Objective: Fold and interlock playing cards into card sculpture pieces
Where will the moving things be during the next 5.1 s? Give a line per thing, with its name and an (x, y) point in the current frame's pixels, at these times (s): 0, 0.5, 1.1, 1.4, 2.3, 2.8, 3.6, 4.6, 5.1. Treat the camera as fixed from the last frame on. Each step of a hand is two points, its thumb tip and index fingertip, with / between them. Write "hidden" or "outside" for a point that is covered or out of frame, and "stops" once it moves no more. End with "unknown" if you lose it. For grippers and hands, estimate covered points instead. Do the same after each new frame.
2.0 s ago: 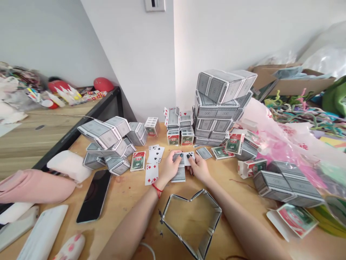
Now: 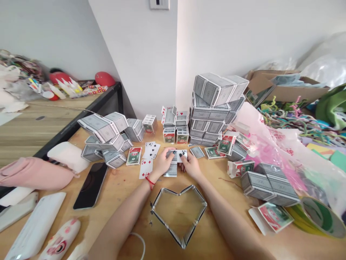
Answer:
interlocked playing card piece: (174, 161) (173, 161) (172, 164) (172, 164) (173, 166) (174, 169) (174, 166) stops
folded gray-backed card: (197, 152) (197, 152) (197, 152) (197, 152) (197, 152) (197, 152) (197, 152) (193, 152) (191, 156)
left hand: (172, 153)/(175, 149) (172, 155)/(172, 147) (172, 156)/(174, 153) (172, 156)/(174, 153) (175, 158)/(177, 155) stops
right hand: (181, 155)/(182, 159) (183, 155)/(183, 160) (183, 156)/(183, 161) (183, 156)/(184, 162) (185, 161)/(185, 165) (186, 162)/(187, 168) (192, 159)/(188, 162) (191, 158)/(193, 152) (190, 159)/(189, 149)

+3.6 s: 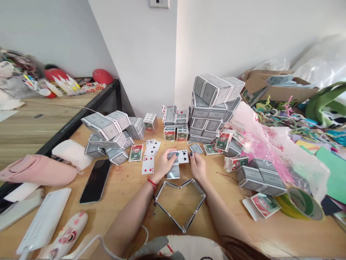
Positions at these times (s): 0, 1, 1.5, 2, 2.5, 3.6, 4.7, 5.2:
interlocked playing card piece: (175, 162) (175, 162) (175, 163) (175, 161) (174, 159) (171, 156) (173, 159) (172, 161)
folded gray-backed card: (196, 149) (192, 149) (191, 153) (191, 153) (191, 152) (191, 152) (189, 154) (188, 157)
left hand: (176, 155)/(176, 151) (174, 155)/(176, 152) (175, 155)/(177, 152) (177, 156)/(176, 151) (174, 153)/(173, 149) (163, 149)/(166, 147) (170, 151)/(172, 149) (171, 152)/(173, 150)
right hand: (192, 155)/(188, 159) (190, 155)/(192, 149) (190, 156)/(188, 147) (188, 155)/(191, 147) (190, 153)/(193, 145) (190, 153)/(193, 151) (187, 155)/(191, 150) (185, 159)/(184, 151)

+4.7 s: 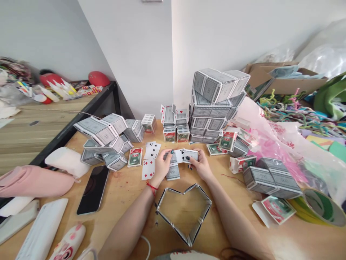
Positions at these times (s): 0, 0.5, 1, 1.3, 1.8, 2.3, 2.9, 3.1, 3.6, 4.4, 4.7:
left hand: (171, 153)/(172, 151) (172, 155)/(174, 152) (172, 156)/(174, 154) (172, 156)/(174, 154) (172, 156)/(174, 155) (173, 156)/(174, 154) (174, 158)/(175, 155) stops
right hand: (189, 158)/(194, 152) (187, 162)/(186, 153) (188, 161)/(187, 156) (187, 161)/(187, 157) (186, 161)/(186, 158) (187, 160)/(188, 156) (187, 161)/(186, 157) (187, 161)/(187, 157) (185, 165)/(186, 156) stops

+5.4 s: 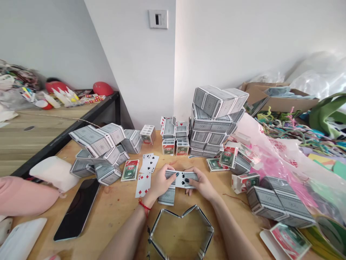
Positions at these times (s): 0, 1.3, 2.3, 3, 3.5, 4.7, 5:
interlocked playing card piece: (172, 185) (173, 185) (175, 185) (174, 177) (175, 169) (175, 175) (178, 170)
left hand: (175, 175)/(174, 172) (176, 174)/(175, 172) (177, 173)/(178, 173) (174, 171)/(174, 165) (171, 168)/(170, 161) (176, 172)/(176, 171) (168, 169)/(170, 171)
right hand: (187, 180)/(186, 174) (186, 175)/(187, 174) (183, 173)/(182, 174) (184, 175)/(181, 172) (183, 175)/(184, 175) (183, 178)/(183, 178) (185, 175)/(184, 174)

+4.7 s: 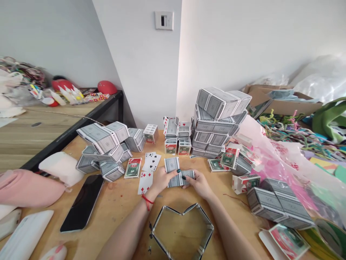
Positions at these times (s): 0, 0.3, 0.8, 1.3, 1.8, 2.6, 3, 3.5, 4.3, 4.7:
interlocked playing card piece: (177, 174) (180, 169) (181, 167) (183, 165) (184, 168) (192, 164) (190, 165) (195, 161) stops
black-suit playing card: (150, 161) (150, 161) (150, 161) (158, 158) (166, 164) (185, 187) (184, 190) (186, 188) stops
left hand: (178, 171)/(177, 170) (170, 167)/(172, 170) (165, 168)/(166, 158) (165, 167)/(167, 160) (163, 167)/(165, 163) (186, 178)/(185, 168) (189, 181)/(190, 177) (187, 179)/(188, 181) stops
right hand: (185, 177)/(185, 176) (187, 174)/(186, 173) (189, 172)/(187, 171) (191, 171)/(190, 170) (192, 173)/(191, 171) (197, 171)/(196, 165) (194, 172)/(193, 165) (193, 173)/(196, 171) stops

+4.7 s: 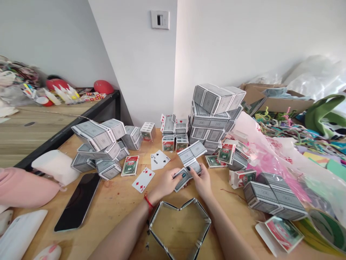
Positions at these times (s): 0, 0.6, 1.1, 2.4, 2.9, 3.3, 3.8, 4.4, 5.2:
interlocked playing card piece: (192, 157) (187, 158) (185, 158) (191, 158) (192, 159) (192, 159) (194, 167) (189, 166) (181, 176)
black-suit playing card: (182, 179) (182, 180) (182, 179) (177, 170) (178, 170) (177, 170) (175, 166) (171, 162) (169, 162)
left hand: (184, 175)/(186, 179) (184, 175)/(187, 177) (182, 172)/(183, 175) (178, 167)/(178, 169) (177, 168)/(178, 168) (178, 170)/(178, 168) (176, 168)/(177, 167) (165, 163)/(171, 155) (173, 164)/(167, 153)
right hand: (190, 168)/(193, 167) (188, 170)/(190, 170) (189, 169)/(189, 170) (186, 171)/(186, 173) (185, 172)/(186, 170) (185, 173)/(186, 170) (192, 169)/(191, 162) (208, 161)/(191, 161) (190, 167)/(184, 166)

